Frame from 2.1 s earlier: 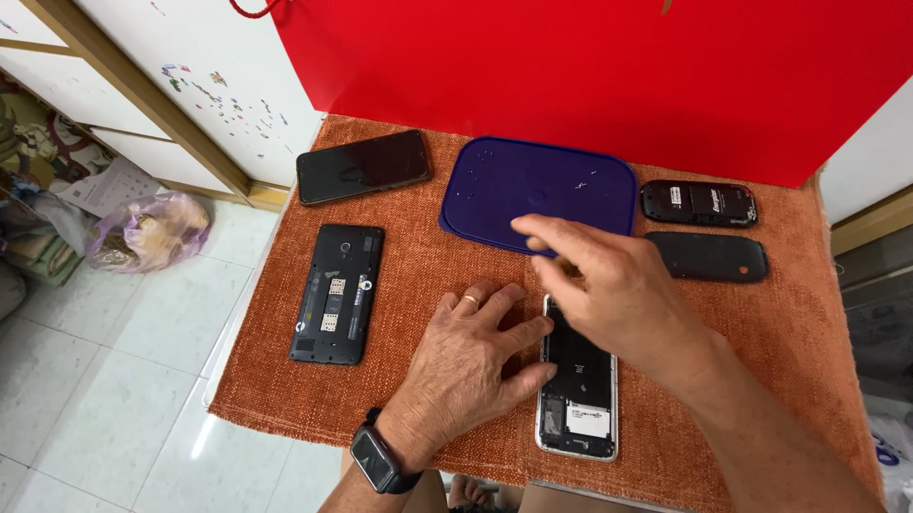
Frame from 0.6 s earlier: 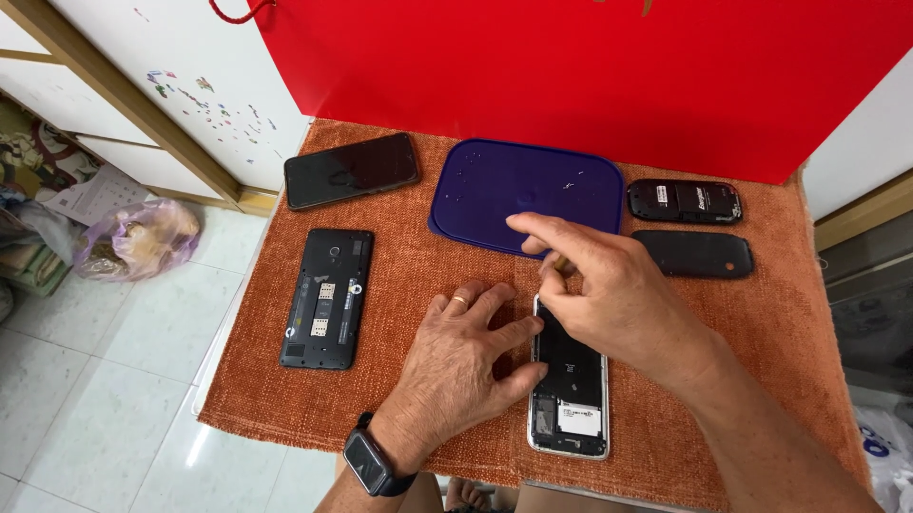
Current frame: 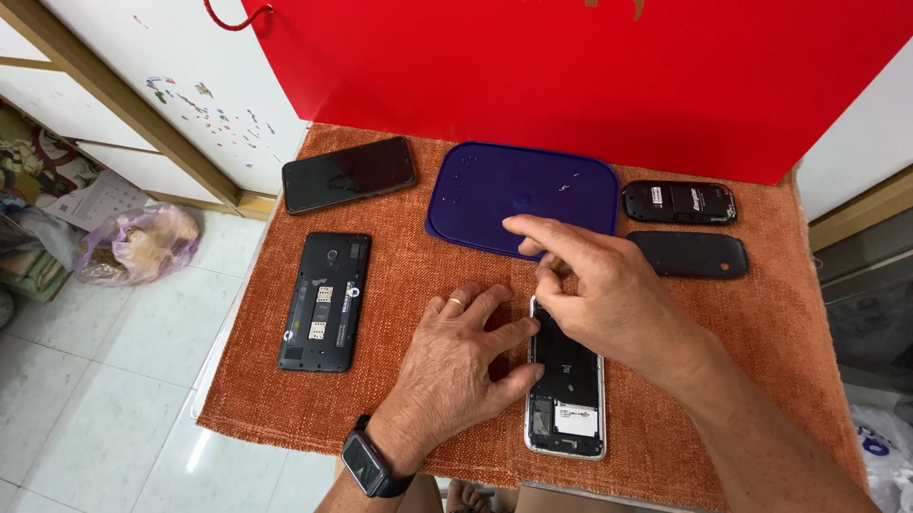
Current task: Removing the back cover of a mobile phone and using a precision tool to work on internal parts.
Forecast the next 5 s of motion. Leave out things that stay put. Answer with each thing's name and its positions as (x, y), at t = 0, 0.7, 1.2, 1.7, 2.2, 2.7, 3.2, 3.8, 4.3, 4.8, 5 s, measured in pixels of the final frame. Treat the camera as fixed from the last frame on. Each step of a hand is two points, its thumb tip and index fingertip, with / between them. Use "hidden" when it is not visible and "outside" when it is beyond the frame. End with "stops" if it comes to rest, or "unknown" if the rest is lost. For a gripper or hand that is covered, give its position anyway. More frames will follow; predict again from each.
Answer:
right hand: (549, 276)/(510, 222) (529, 266)/(519, 233) (537, 273)/(501, 244) (530, 266)/(511, 233) (544, 278)/(498, 231) (543, 263)/(515, 223) (544, 284)/(496, 237) (535, 268)/(505, 240) (554, 280)/(508, 240) stops

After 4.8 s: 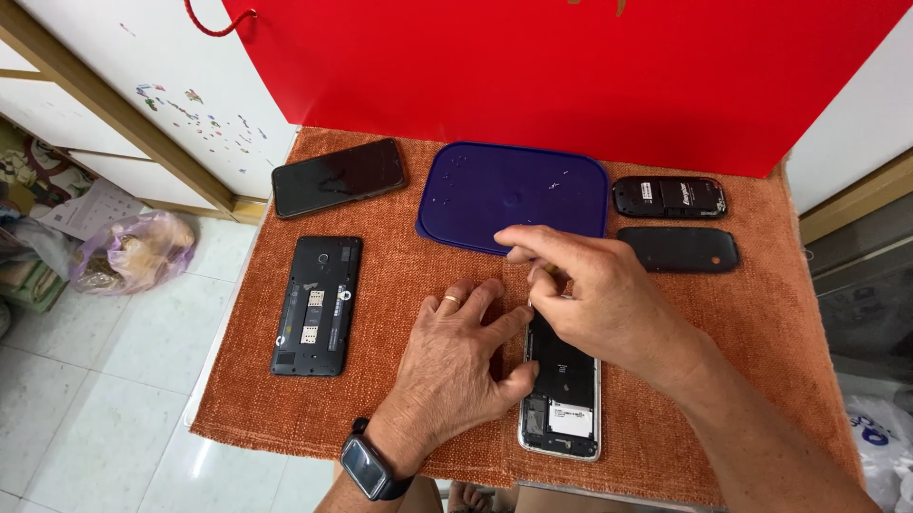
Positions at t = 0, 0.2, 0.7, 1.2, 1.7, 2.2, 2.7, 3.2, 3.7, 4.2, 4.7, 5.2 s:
small gold precision screwdriver: (548, 269) (547, 269) (551, 272) (550, 281) (551, 282) (557, 275) (561, 266) (563, 266) (569, 262) (563, 262) (563, 262) (570, 244)
right hand: (540, 274)/(498, 235) (540, 273)/(498, 236) (544, 276)/(497, 226) (540, 281)/(489, 239) (547, 283)/(490, 242) (543, 271)/(499, 237) (545, 265)/(513, 220) (547, 262)/(515, 219) (554, 258)/(522, 215) (544, 259)/(517, 217) (545, 261)/(515, 218) (548, 245)/(529, 199)

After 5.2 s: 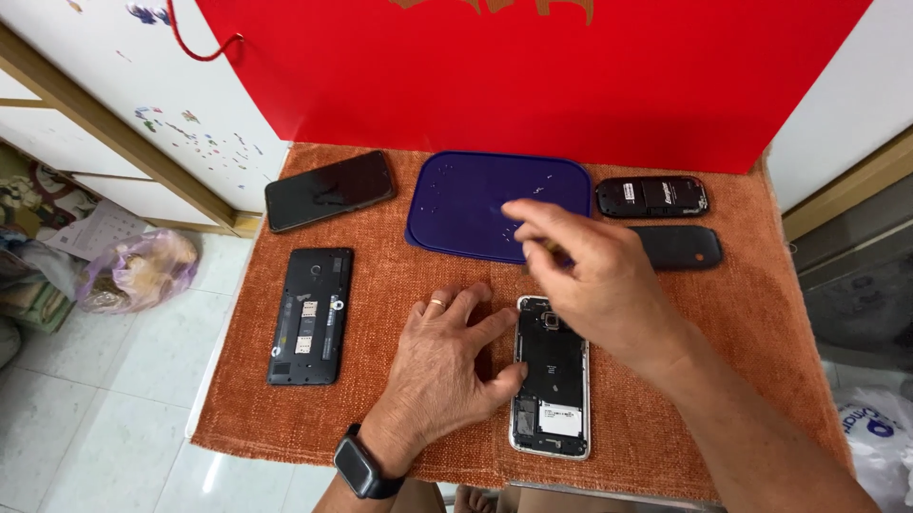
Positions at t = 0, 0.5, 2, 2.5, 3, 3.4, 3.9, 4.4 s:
small gold precision screwdriver: (551, 249) (565, 213) (542, 318) (537, 315) (536, 316) (532, 321) stops
left hand: (522, 369)/(515, 315) (525, 244)/(518, 230) (537, 427)/(530, 390) (533, 431)/(523, 396) stops
right hand: (530, 251)/(509, 207) (559, 199)/(554, 159) (539, 287)/(517, 265) (536, 286)/(519, 266) (526, 295)/(513, 268) (514, 299)/(516, 280) (519, 295)/(498, 276) (523, 289)/(508, 273)

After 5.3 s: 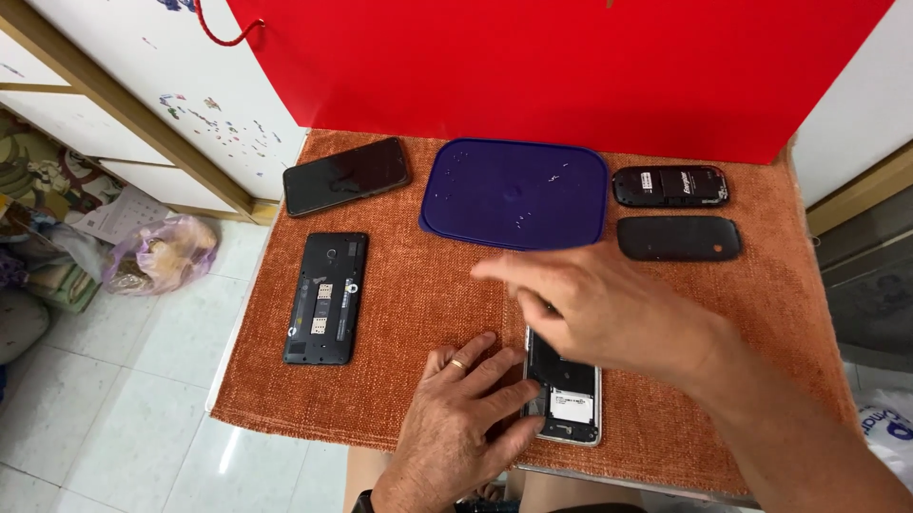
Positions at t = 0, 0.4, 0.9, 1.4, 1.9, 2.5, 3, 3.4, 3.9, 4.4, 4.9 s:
left hand: (542, 416)/(536, 392) (543, 413)/(536, 393) (552, 438)/(541, 403) (554, 440)/(539, 405) (548, 432)/(530, 408) (543, 428)/(529, 412) (546, 430)/(531, 412) (547, 432)/(532, 410) (546, 428)/(531, 414) (545, 433)/(531, 409) (545, 431)/(531, 404)
right hand: (522, 287)/(478, 264) (539, 289)/(478, 264) (535, 282)/(496, 261) (518, 286)/(491, 277) (532, 288)/(483, 274) (526, 291)/(490, 269) (521, 292)/(495, 264) (528, 286)/(496, 263) (519, 288)/(505, 262) (539, 302)/(486, 276) (518, 278)/(505, 267)

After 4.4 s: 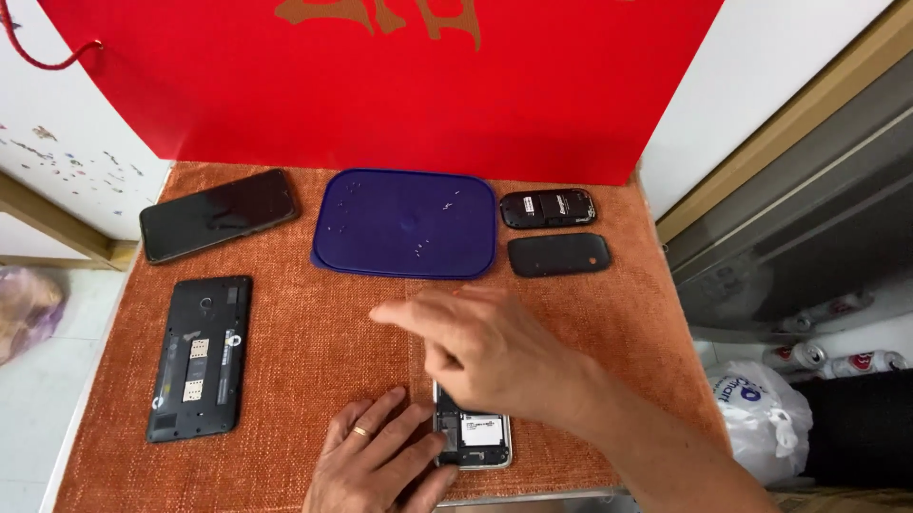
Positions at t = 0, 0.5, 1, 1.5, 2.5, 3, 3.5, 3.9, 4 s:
left hand: (456, 464)/(441, 442) (455, 463)/(439, 438) (452, 453)/(434, 439) (453, 457)/(437, 440) (477, 485)/(447, 399) (480, 477)/(445, 395) stops
right hand: (437, 332)/(377, 314) (412, 311)/(397, 302) (427, 326)/(378, 307) (413, 342)/(380, 306) (420, 350)/(390, 304) (410, 321)/(402, 286) (407, 314)/(402, 295) (419, 322)/(394, 298) (425, 334)/(380, 306)

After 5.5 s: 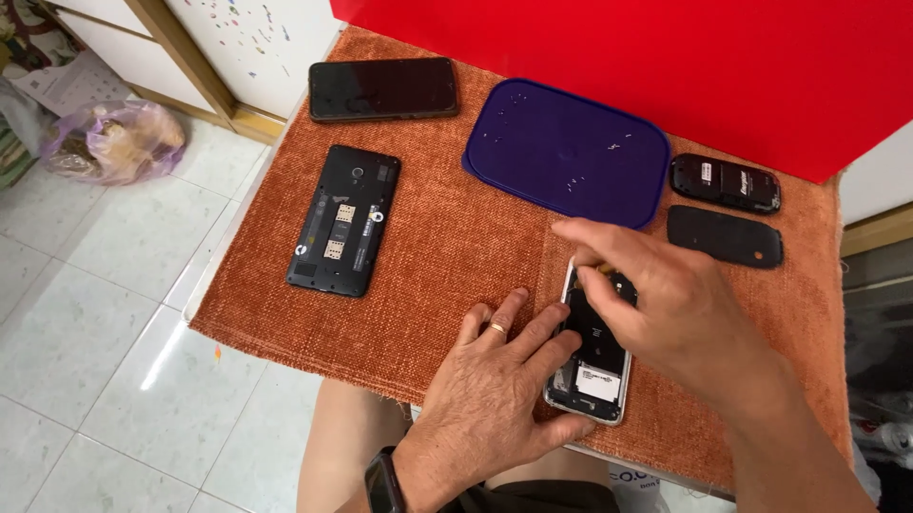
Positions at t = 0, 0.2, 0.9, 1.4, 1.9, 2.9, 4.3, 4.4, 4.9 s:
right hand: (584, 272)/(557, 226) (588, 271)/(570, 222) (584, 265)/(572, 226) (580, 268)/(571, 227) (596, 291)/(560, 223) (589, 275)/(560, 223) (579, 280)/(545, 245) (579, 267)/(567, 221) (582, 280)/(548, 240)

